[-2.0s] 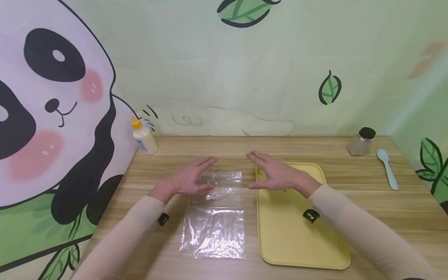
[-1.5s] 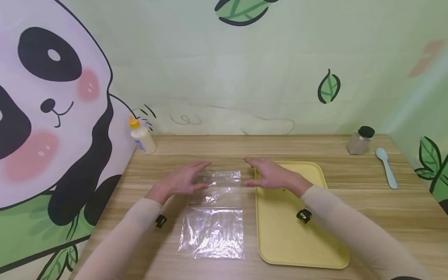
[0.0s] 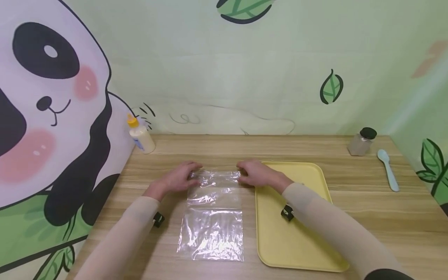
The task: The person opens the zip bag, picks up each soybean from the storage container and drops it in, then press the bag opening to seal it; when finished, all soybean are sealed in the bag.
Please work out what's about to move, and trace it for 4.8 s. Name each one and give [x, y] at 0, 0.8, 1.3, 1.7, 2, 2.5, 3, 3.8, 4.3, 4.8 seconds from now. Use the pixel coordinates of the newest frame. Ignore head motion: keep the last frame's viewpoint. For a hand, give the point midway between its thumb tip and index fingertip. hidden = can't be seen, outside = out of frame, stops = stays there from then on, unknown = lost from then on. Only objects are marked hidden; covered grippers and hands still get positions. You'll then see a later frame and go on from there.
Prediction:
clear plastic zip bag: [213, 214] [213, 215] [213, 215] [214, 216] [214, 218] [216, 217] [223, 215] [227, 207] [233, 204] [244, 201]
left hand: [201, 171] [197, 174] [196, 178] [195, 179] [195, 178] [195, 176] [198, 176] [204, 172] [211, 173] [217, 172]
right hand: [236, 174] [232, 173] [233, 176] [234, 177] [235, 176] [238, 173] [244, 173] [255, 172] [267, 172] [276, 169]

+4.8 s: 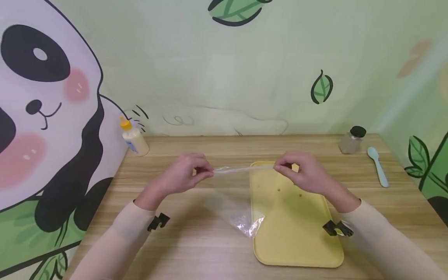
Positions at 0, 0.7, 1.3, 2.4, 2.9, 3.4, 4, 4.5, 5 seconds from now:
clear plastic zip bag: [239, 201] [245, 200] [248, 201] [251, 202] [249, 203] [248, 203] [250, 204] stops
left hand: [211, 173] [214, 173] [215, 172] [220, 172] [220, 173] [220, 175] [227, 174] [239, 179] [241, 183]
right hand: [270, 168] [276, 168] [279, 169] [275, 166] [262, 166] [252, 170] stops

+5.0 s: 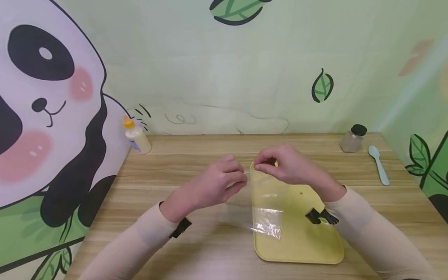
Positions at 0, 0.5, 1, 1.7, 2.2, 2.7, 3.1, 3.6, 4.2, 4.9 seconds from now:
clear plastic zip bag: [252, 202] [249, 207] [256, 210] [252, 211] [247, 204] [246, 204] [246, 203] [243, 203] [239, 202] [228, 200]
left hand: [242, 180] [243, 190] [244, 209] [242, 202] [238, 187] [235, 181] [232, 179] [231, 179] [228, 178] [217, 175]
right hand: [251, 167] [250, 162] [250, 158] [250, 160] [249, 164] [249, 163] [249, 164] [248, 164] [254, 161] [265, 166]

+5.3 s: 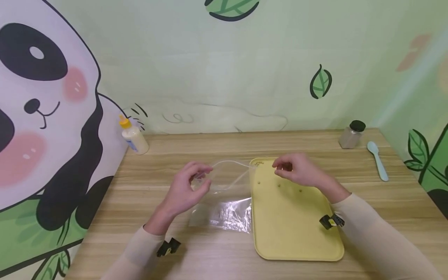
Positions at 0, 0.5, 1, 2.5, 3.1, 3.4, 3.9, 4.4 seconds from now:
small soybean: [279, 185] [279, 185] [279, 184] [275, 175] [265, 165] [257, 162] [245, 162] [233, 167]
right hand: [268, 169] [270, 175] [273, 180] [269, 173] [259, 164] [253, 162] [242, 163] [230, 168]

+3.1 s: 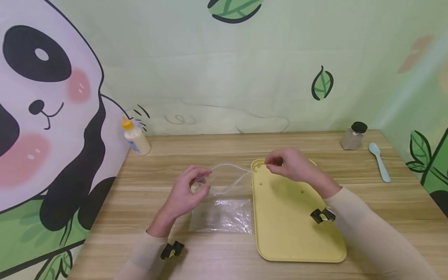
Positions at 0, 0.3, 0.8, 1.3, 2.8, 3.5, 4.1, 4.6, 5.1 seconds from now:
small soybean: [267, 166] [260, 163] [248, 163] [235, 168] hidden hidden hidden hidden hidden
right hand: [261, 165] [255, 163] [244, 164] [233, 169] [249, 163] [252, 172] [254, 180] stops

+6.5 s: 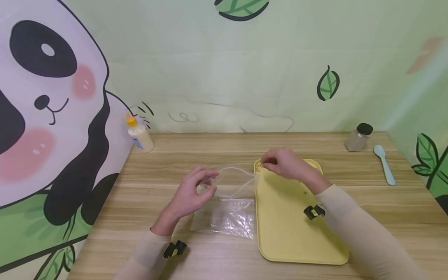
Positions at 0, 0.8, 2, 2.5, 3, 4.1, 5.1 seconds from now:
small soybean: [262, 164] [254, 160] [239, 167] hidden hidden hidden hidden
right hand: [257, 165] [249, 159] [236, 168] [236, 169] [243, 165] [270, 168] [292, 182]

